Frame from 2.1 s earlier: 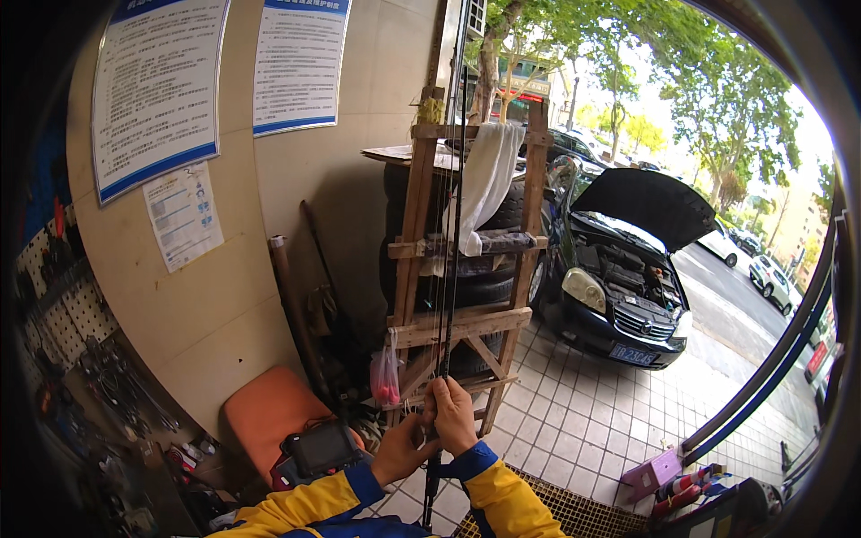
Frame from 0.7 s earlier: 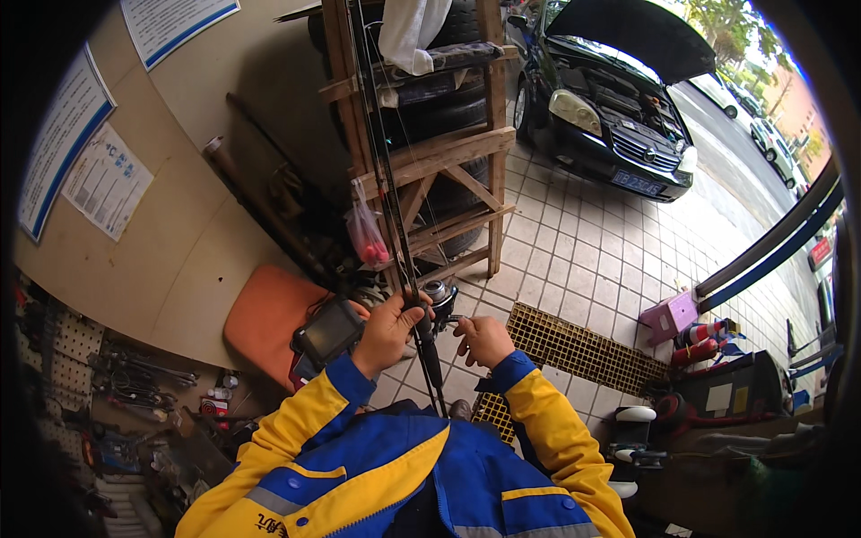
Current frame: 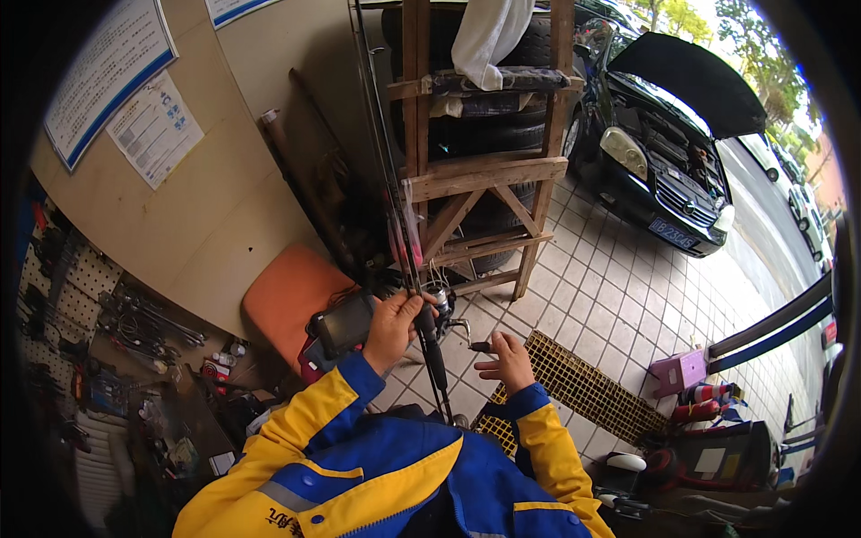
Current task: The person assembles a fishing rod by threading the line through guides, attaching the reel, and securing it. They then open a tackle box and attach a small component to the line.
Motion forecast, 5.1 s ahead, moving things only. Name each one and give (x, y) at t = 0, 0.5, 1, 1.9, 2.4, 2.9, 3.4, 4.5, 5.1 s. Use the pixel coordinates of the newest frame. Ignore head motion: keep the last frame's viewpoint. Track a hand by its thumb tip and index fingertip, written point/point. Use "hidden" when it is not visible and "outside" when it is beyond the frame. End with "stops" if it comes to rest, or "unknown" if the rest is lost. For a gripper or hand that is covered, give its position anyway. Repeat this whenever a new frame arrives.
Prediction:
black fishing rod with spinning reel: (402, 229) (384, 237) (402, 227) (426, 216) (411, 230) (406, 255) (391, 276) (386, 231) (382, 246)
left hand: (417, 296)/(432, 299) (405, 275)/(419, 277) (420, 259)/(432, 264) (360, 304)/(373, 303) (402, 309)/(415, 310) (432, 322)/(429, 324) (418, 340)/(417, 347) (416, 282)/(412, 281) (423, 331)/(416, 330)
right hand: (492, 336)/(492, 337) (437, 354)/(433, 353) (439, 341)/(438, 338) (463, 341)/(463, 341) (457, 353)/(458, 351) (453, 367)/(454, 366) (442, 382)/(441, 379) (422, 324)/(419, 316) (404, 297)/(409, 284)

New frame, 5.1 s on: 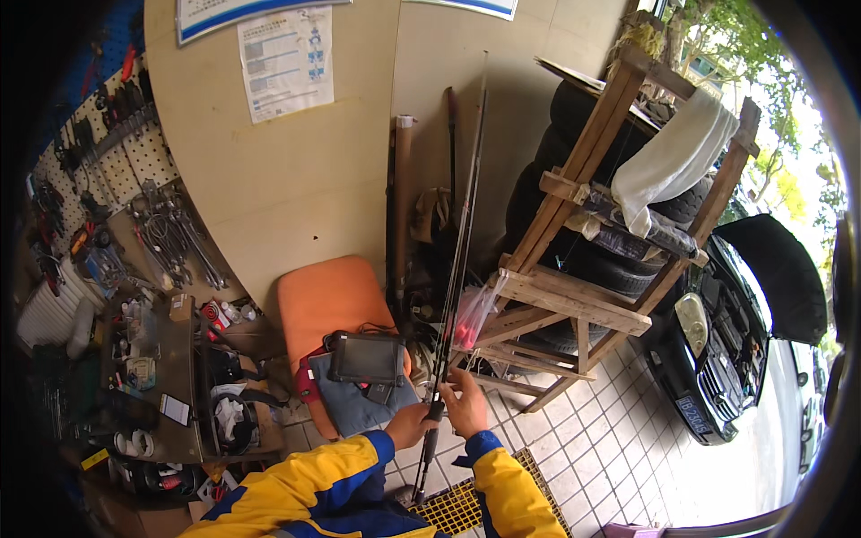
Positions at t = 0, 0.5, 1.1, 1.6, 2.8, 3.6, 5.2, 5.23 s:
black fishing rod with spinning reel: (448, 323) (446, 327) (449, 318) (435, 321) (464, 305) hidden (416, 281) (413, 278)
roll of black tape: hidden hidden hidden hidden (103, 240) (119, 244) (295, 345) (303, 351)
left hand: (439, 422)/(433, 415) (428, 421)/(422, 417) (361, 384)/(366, 387) (345, 423)/(337, 413) (309, 482)/(312, 488) (117, 257)/(104, 259) (270, 338)/(280, 331) (292, 349)/(303, 344)
right hand: (443, 386)/(454, 375) (427, 377)/(431, 377) (439, 359)/(444, 360) (426, 349)/(430, 349) (450, 341)/(453, 339) (453, 324)/(461, 321) (396, 304)/(400, 308) (395, 298)/(400, 302)

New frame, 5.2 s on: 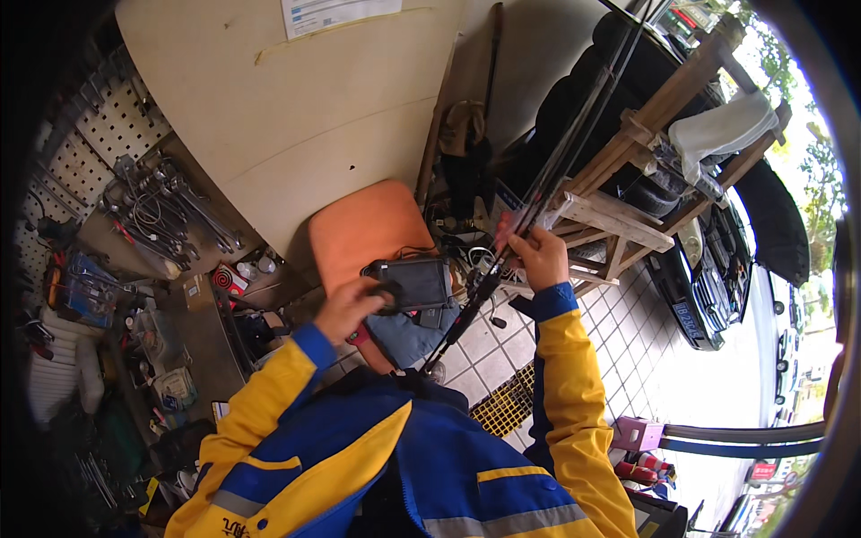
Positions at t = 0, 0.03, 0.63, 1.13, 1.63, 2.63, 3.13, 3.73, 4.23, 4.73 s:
black fishing rod with spinning reel: (530, 215) (529, 213) (549, 202) (556, 212) (507, 203) (552, 227) (544, 223) (545, 236) (560, 229) (541, 225)
roll of black tape: (385, 297) (401, 302) hidden hidden hidden (522, 356) (557, 353) (531, 332) (502, 308) (476, 288)
left hand: (363, 300)/(369, 288) (396, 306)/(403, 296) (488, 309)/(493, 305) (519, 328)/(501, 344) (499, 310)/(483, 317) (521, 338)/(516, 335) (513, 333)/(508, 332) (507, 337)/(517, 310) (504, 334)/(516, 318) (507, 320)/(501, 323)
right hand: (512, 239)/(513, 242) (513, 234)/(514, 237) (561, 189)/(557, 189) (560, 210)/(554, 212) (470, 350)/(477, 341) (531, 360)/(520, 346) (558, 359)/(552, 355) (527, 342)/(533, 323) (488, 319)/(493, 300) (507, 343)/(499, 346)

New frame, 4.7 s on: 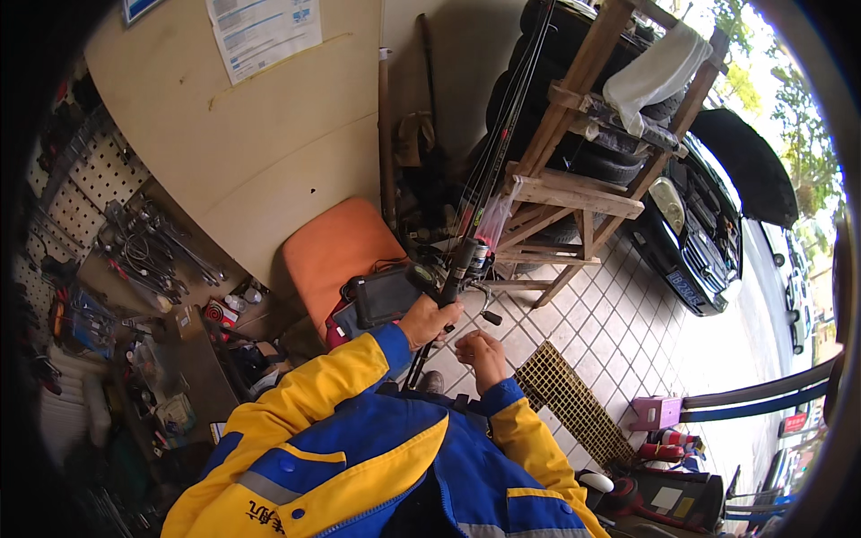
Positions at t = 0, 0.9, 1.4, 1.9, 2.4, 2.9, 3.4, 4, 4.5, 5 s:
black fishing rod with spinning reel: (478, 208) (485, 219) (492, 224) (502, 231) (492, 225) (503, 226) (486, 217) (461, 205) (465, 212) (458, 219)
roll of black tape: (424, 280) (456, 314) (471, 330) (489, 339) (481, 354) (430, 300) hidden hidden hidden hidden
left hand: (461, 307)/(457, 311) (461, 316)/(458, 322) (464, 324)/(469, 332) (472, 333)/(471, 340) (462, 324)/(455, 331) (452, 327)/(458, 326) (431, 302)/(453, 321) (421, 293)/(437, 319) stops
right hand: (469, 332)/(461, 336) (452, 304)/(443, 303) (464, 334)/(466, 331) (490, 344)/(494, 336) (476, 361)/(480, 353) (433, 312)/(438, 295) (445, 342)/(443, 345) (451, 312)/(448, 298) (444, 303)/(452, 303) (439, 310)/(435, 307)

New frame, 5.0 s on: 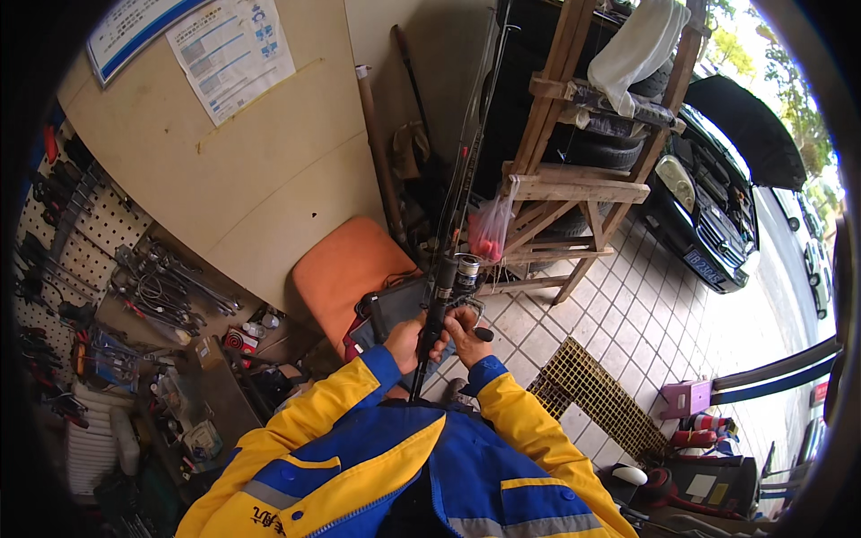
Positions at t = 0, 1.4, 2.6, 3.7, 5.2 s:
black fishing rod with spinning reel: (455, 229) (444, 216) (457, 242) (441, 246) (427, 132)
left hand: (423, 308)/(442, 327) (435, 318)/(433, 329) (449, 292)/(441, 273) (464, 203)/(466, 231) (439, 140)/(442, 157)
right hand: (446, 321)/(442, 319) (442, 378)/(439, 373) (488, 340)/(496, 324) (486, 341)/(493, 319) (549, 422)/(552, 426)

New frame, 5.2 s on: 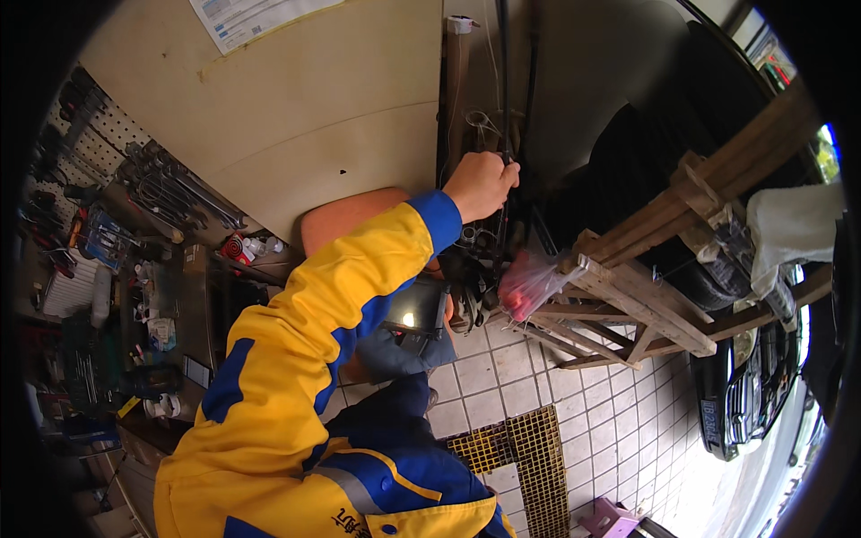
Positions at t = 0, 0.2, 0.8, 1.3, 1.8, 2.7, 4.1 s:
black fishing rod with spinning reel: (506, 148) (517, 150) (526, 145) (510, 147) (486, 157) (540, 176) (515, 147)
left hand: (516, 167)/(509, 190) (519, 174)/(511, 191) (535, 167)/(530, 169) (522, 157)/(515, 167) (496, 165)/(491, 177) (534, 203)/(530, 182) (301, 58)/(315, 69)
right hand: (470, 482)/(471, 486) (471, 482)/(472, 486) (466, 475)/(467, 478) (453, 465)/(450, 469) (463, 431)/(462, 435) (534, 142)/(537, 138) (512, 135)/(515, 135)

